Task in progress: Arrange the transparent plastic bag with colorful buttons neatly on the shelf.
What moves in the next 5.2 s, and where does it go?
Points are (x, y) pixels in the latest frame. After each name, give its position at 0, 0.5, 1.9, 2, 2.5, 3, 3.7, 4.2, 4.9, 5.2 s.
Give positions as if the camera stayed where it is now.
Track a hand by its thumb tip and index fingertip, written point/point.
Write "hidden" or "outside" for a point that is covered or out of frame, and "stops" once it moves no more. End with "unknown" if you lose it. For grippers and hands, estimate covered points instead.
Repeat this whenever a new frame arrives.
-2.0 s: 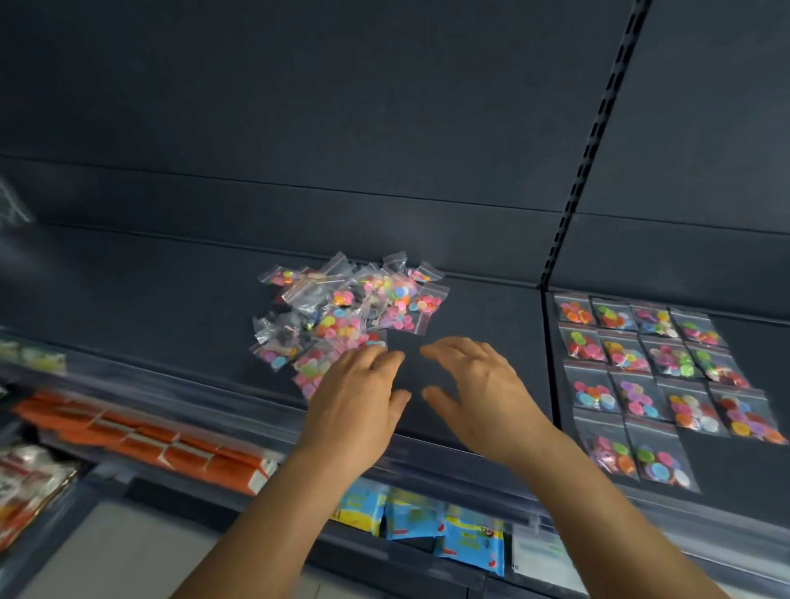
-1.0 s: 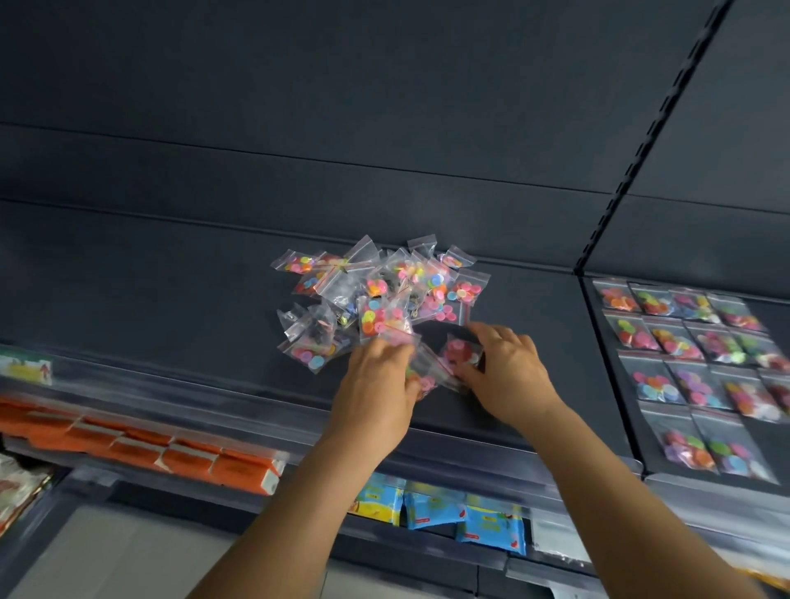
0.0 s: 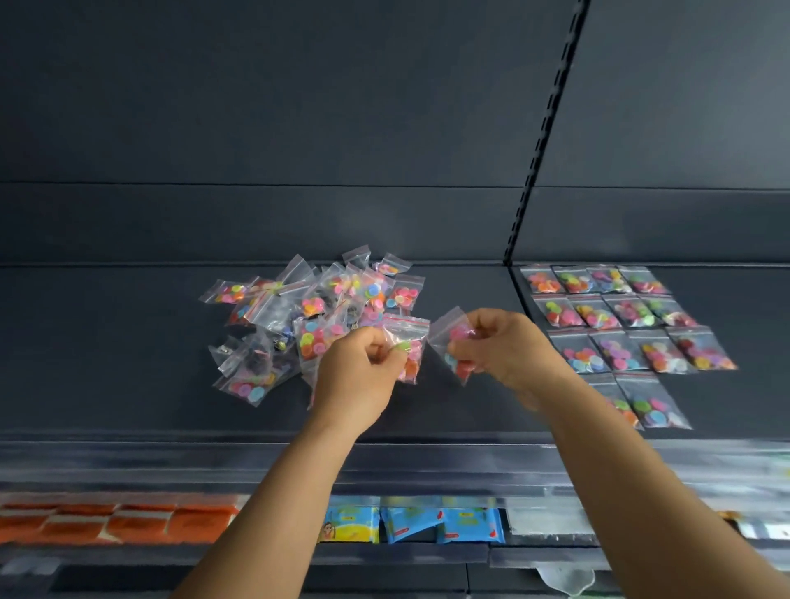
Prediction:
clear bag of pink, orange and green buttons: (404, 347) (586, 345) (711, 407) stops
clear bag of red, pink and blue buttons: (454, 343) (632, 347) (746, 403) stops
clear bag of pink, white and green buttons: hidden (339, 385) (339, 385) (339, 385) (339, 385) (329, 378) (315, 370) (319, 352) (509, 287) (642, 278)
clear bag of pink and red buttons: hidden hidden hidden hidden hidden (338, 339) (341, 360) (365, 338) (547, 286) (679, 276)
left hand: (401, 350)/(397, 357) (582, 351)/(577, 343) (724, 396)/(709, 390) (724, 396)/(704, 385) (635, 373)/(608, 331) (402, 367)/(373, 325) (322, 377)/(301, 358) (322, 354)/(309, 350) (516, 291)/(518, 298) (627, 281)/(636, 286)
right hand: (447, 347)/(448, 340) (623, 337)/(622, 331) (741, 407)/(715, 386) (740, 408)/(716, 389) (643, 382)/(621, 327) (420, 372)/(405, 322) (345, 357)/(346, 328) (381, 336)/(378, 337) (536, 286)/(533, 302) (655, 271)/(652, 282)

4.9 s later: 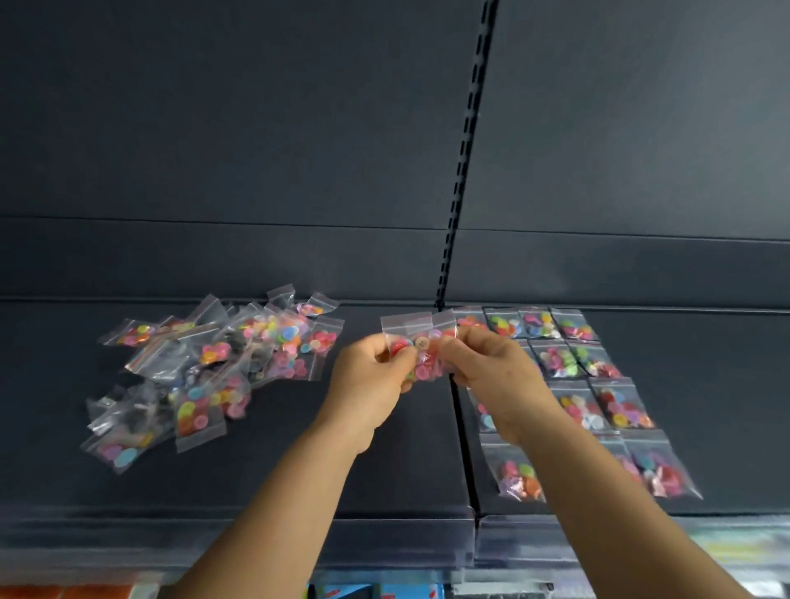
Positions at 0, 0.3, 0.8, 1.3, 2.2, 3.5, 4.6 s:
clear bag of pink, white and green buttons: (405, 342) (537, 334) (634, 323) (626, 330) (607, 318) (606, 327) (606, 327)
clear bag of pink and red buttons: (436, 345) (574, 333) (663, 324) (648, 329) (639, 325) hidden (633, 328)
clear bag of blue, white and orange buttons: (289, 333) (289, 333) (289, 333) (289, 333) (289, 333) (289, 333) (346, 356)
clear bag of red and multicolored buttons: (322, 338) (322, 338) (322, 338) (322, 338) (322, 338) (322, 338) (376, 361)
left hand: (418, 344)/(420, 352) (539, 333)/(548, 339) (633, 309)/(634, 320) (622, 316)/(600, 281) (613, 341)/(616, 322) (333, 367)/(316, 322) (349, 356)/(326, 338)
right hand: (436, 339)/(432, 358) (567, 323)/(563, 335) (664, 316)/(661, 317) (657, 321)/(659, 298) (641, 327)/(630, 329) (353, 359)/(344, 321) (372, 356)/(382, 318)

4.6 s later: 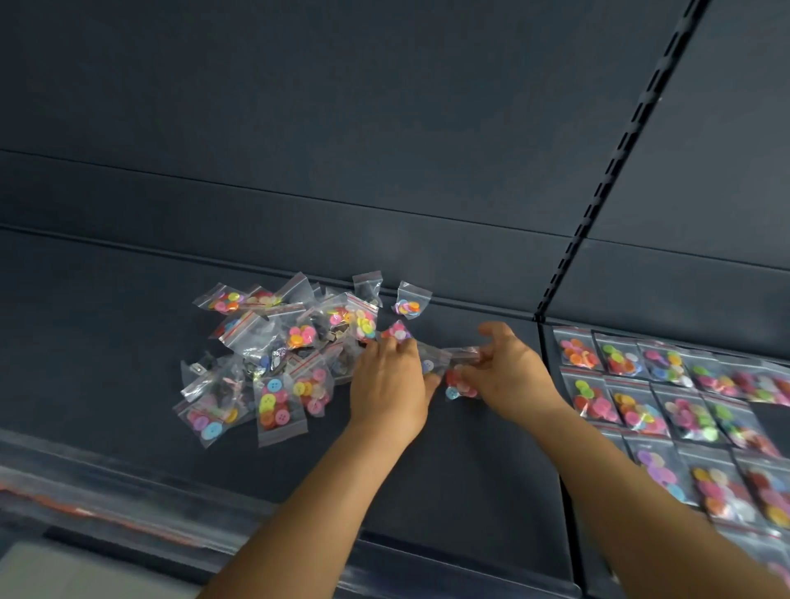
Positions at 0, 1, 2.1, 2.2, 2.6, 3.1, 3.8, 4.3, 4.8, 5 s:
clear bag of blue, white and orange buttons: (430, 362) (551, 325) outside outside outside outside outside stops
clear bag of red and multicolored buttons: (463, 374) (600, 349) outside outside outside outside outside stops
clear bag of orange, purple and white buttons: (396, 332) (396, 332) (396, 332) (396, 332) (396, 332) (396, 332) (396, 332) (396, 332) (395, 341) (412, 358)
left hand: (435, 364)/(411, 339) (571, 346)/(564, 337) outside outside/(787, 382) outside outside (730, 411)/(699, 364) (453, 383)/(436, 336) (358, 371)/(352, 333) (367, 376)/(366, 344)
right hand: (460, 368)/(474, 327) (604, 332)/(600, 333) outside outside outside outside (744, 416)/(720, 365) (478, 379)/(471, 331) (406, 371)/(382, 341) (427, 371)/(405, 371)

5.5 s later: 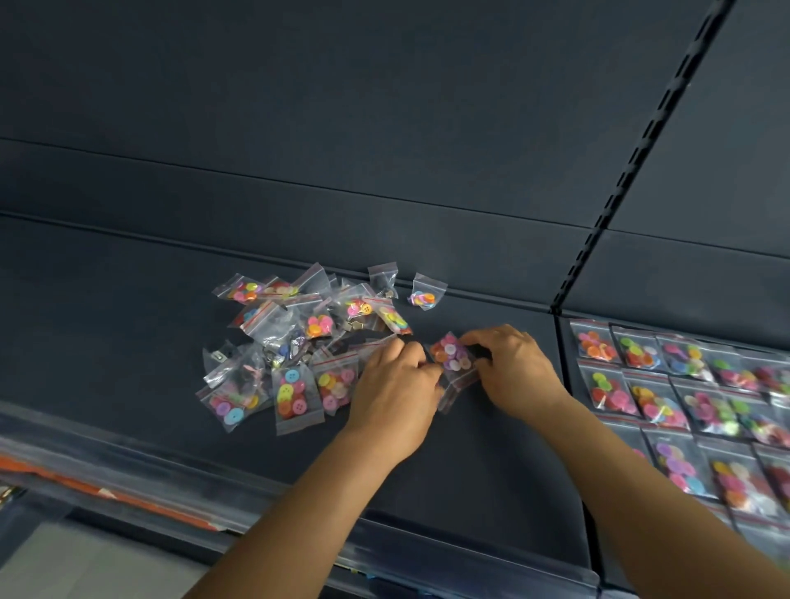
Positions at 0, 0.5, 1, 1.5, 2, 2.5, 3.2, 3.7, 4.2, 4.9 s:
clear bag of orange, purple and white buttons: (452, 354) (452, 354) (461, 374) (446, 390) (458, 387) (575, 356) outside outside outside outside
clear bag of mostly pink buttons: (449, 388) (452, 383) (465, 411) (471, 410) (484, 405) (633, 372) outside outside outside outside
left hand: (444, 376)/(442, 355) (438, 367)/(454, 333) (455, 371)/(464, 340) (443, 384)/(430, 357) (452, 385)/(447, 386) (589, 350)/(580, 358) outside outside outside outside
right hand: (484, 357)/(461, 337) (441, 390)/(451, 351) (471, 380)/(478, 364) (468, 395)/(494, 375) (480, 390)/(483, 387) (598, 357)/(597, 353) outside outside outside outside

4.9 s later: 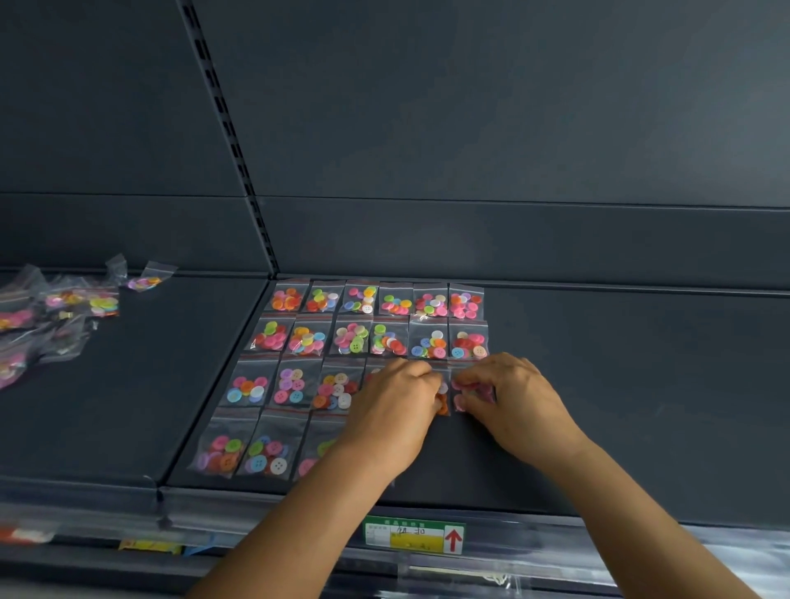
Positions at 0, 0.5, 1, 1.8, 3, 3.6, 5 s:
clear bag of orange, purple and white buttons: (441, 392) (421, 393) stops
clear bag of mostly pink buttons: (472, 390) (424, 395) (474, 394) stops
clear bag of yellow, red and pink buttons: outside outside outside outside (9, 324) (288, 332) (451, 368)
clear bag of pink, yellow and orange buttons: (4, 367) (4, 367) (4, 367) (12, 370) (75, 318) (344, 313) (480, 343)
left hand: (438, 390)/(440, 372) (397, 374)/(392, 329) (140, 370)/(136, 326) outside (18, 329)/(18, 326) (286, 338)/(286, 323) (468, 323)/(464, 343)
right hand: (457, 395)/(451, 379) (400, 374)/(397, 340) (152, 376)/(160, 326) outside (48, 310)/(40, 318) (306, 317)/(318, 313) (503, 358)/(503, 356)

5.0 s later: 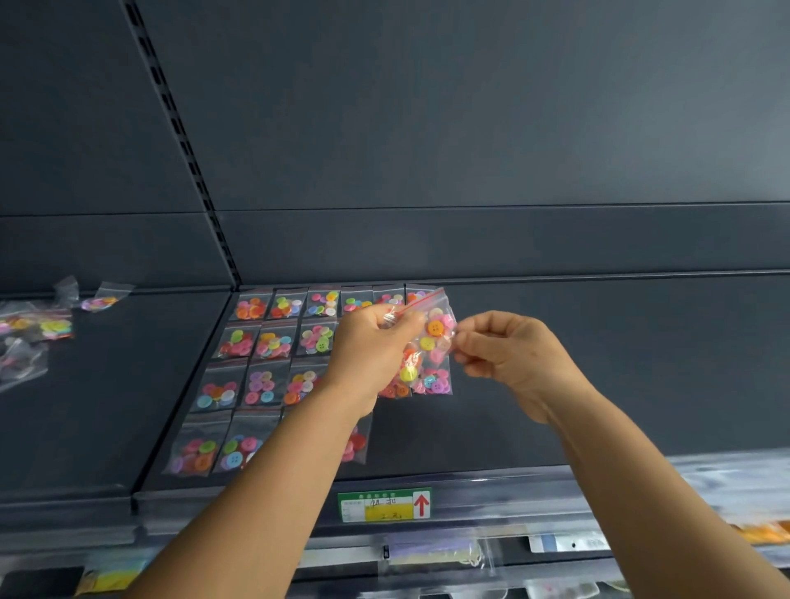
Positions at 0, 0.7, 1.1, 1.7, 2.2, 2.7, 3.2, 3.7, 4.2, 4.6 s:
clear bag of yellow, red and pink buttons: (409, 351) (411, 364) (401, 364) (404, 368) (403, 412) (408, 432) (410, 434) (386, 442) (386, 442) hidden
clear bag of pink, yellow and orange buttons: (433, 329) (433, 340) (425, 341) (432, 350) (447, 406) (440, 434) (437, 434) (398, 435) (355, 436) hidden
left hand: (420, 310)/(419, 329) (415, 319)/(416, 338) (405, 317)/(406, 338) (423, 324)/(424, 335) (405, 362)/(413, 368) (406, 420)/(412, 407) (415, 429)/(414, 412) (340, 408)/(331, 360) (100, 381)/(94, 333) (16, 360)/(12, 313)
right hand: (453, 338)/(452, 336) (441, 348)/(446, 357) (464, 343)/(455, 354) (427, 357)/(431, 352) (446, 387)/(451, 393) (434, 422)/(428, 407) (422, 429)/(425, 424) (342, 411)/(345, 352) (102, 397)/(125, 337) (28, 372)/(53, 326)

